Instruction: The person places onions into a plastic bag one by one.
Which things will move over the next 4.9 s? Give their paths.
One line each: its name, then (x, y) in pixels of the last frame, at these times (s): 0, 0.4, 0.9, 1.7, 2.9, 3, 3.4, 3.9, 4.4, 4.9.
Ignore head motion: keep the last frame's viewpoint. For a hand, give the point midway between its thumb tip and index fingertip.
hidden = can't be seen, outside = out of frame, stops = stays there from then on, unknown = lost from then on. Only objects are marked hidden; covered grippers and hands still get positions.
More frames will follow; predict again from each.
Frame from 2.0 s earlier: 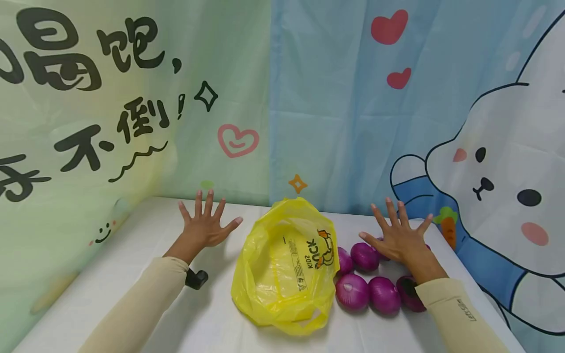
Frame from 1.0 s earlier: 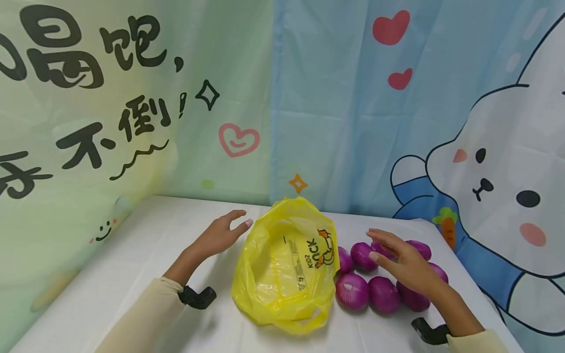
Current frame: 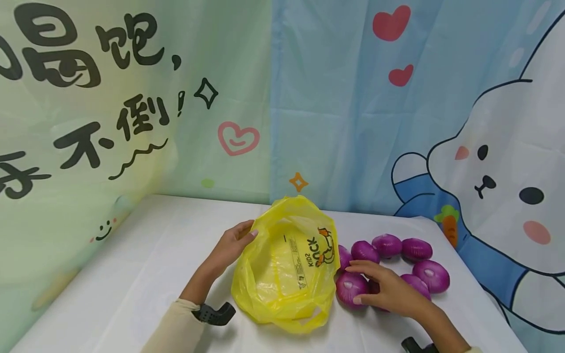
purple onion: (352, 289) (352, 288) (352, 282) (340, 242) (289, 232) (288, 234) (287, 246) (287, 251) (281, 260) (281, 260)
right hand: (354, 280) (350, 283) (352, 278) (346, 237) (299, 225) (298, 227) (294, 238) (293, 242) (297, 240) (314, 240)

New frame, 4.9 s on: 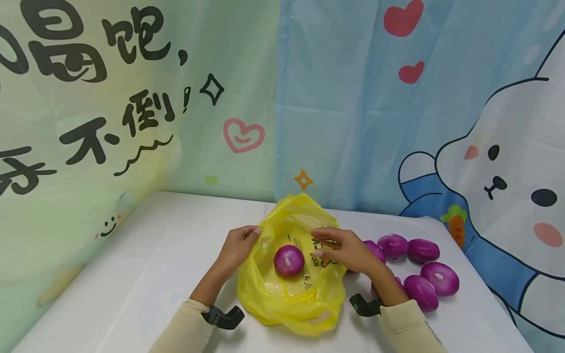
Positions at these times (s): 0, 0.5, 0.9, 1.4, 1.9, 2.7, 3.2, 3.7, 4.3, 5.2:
purple onion: (349, 268) (349, 268) (349, 268) (349, 268) (349, 256) (353, 236) (347, 218) (332, 212) (312, 220) (303, 238)
right hand: (320, 240) (353, 242) (359, 242) (350, 244) (344, 253) (357, 229) (357, 211) (342, 206) (322, 213) (308, 231)

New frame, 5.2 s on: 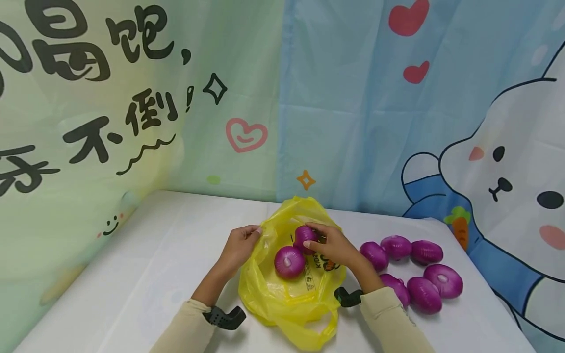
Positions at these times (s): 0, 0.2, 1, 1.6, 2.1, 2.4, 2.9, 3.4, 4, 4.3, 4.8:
purple onion: (306, 239) (306, 247) (307, 252) (308, 257) stops
purple onion: (395, 289) (395, 289) (395, 289) (395, 289) (395, 289) (395, 289) (395, 289) (389, 291) (382, 288) (377, 286) (365, 264)
right hand: (311, 231) (309, 238) (314, 239) (338, 245) (364, 259) (389, 263) (391, 275) (381, 286) (377, 284) (373, 279) (366, 257)

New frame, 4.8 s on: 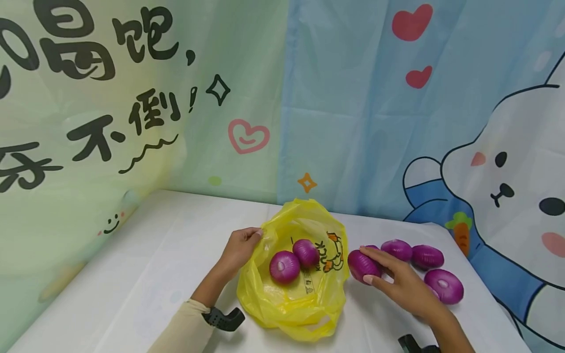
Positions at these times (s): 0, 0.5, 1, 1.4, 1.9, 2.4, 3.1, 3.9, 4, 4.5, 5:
purple onion: (365, 267) (348, 243) (320, 230) (304, 232) (292, 239) (290, 249) stops
right hand: (366, 260) (351, 237) (325, 224) (309, 224) (297, 230) (291, 244) (299, 238) (334, 225) (338, 225) (365, 228) (380, 235)

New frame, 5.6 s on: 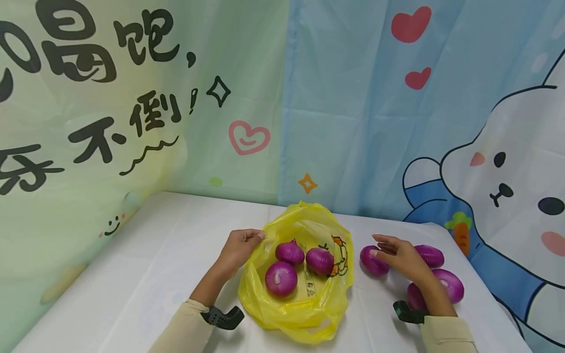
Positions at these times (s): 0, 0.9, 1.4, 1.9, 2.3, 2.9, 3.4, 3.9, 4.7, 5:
purple onion: (374, 260) (367, 261) (364, 263) (363, 263) (362, 262) (361, 233) (353, 213) (316, 220) (299, 242) (298, 248)
right hand: (376, 241) (360, 251) (356, 254) (355, 254) (354, 252) (360, 222) (361, 203) (327, 208) (302, 231) (298, 237)

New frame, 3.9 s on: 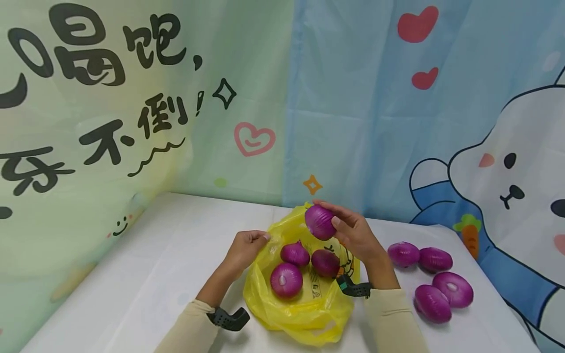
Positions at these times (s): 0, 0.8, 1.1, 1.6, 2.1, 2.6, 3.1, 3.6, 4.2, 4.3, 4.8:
purple onion: (321, 222) (304, 244) (303, 249) (302, 253) (302, 258) stops
right hand: (332, 209) (308, 233) (303, 239) (301, 244) (308, 238) (321, 235) (344, 239) (366, 248) (398, 269) (404, 271) (437, 276)

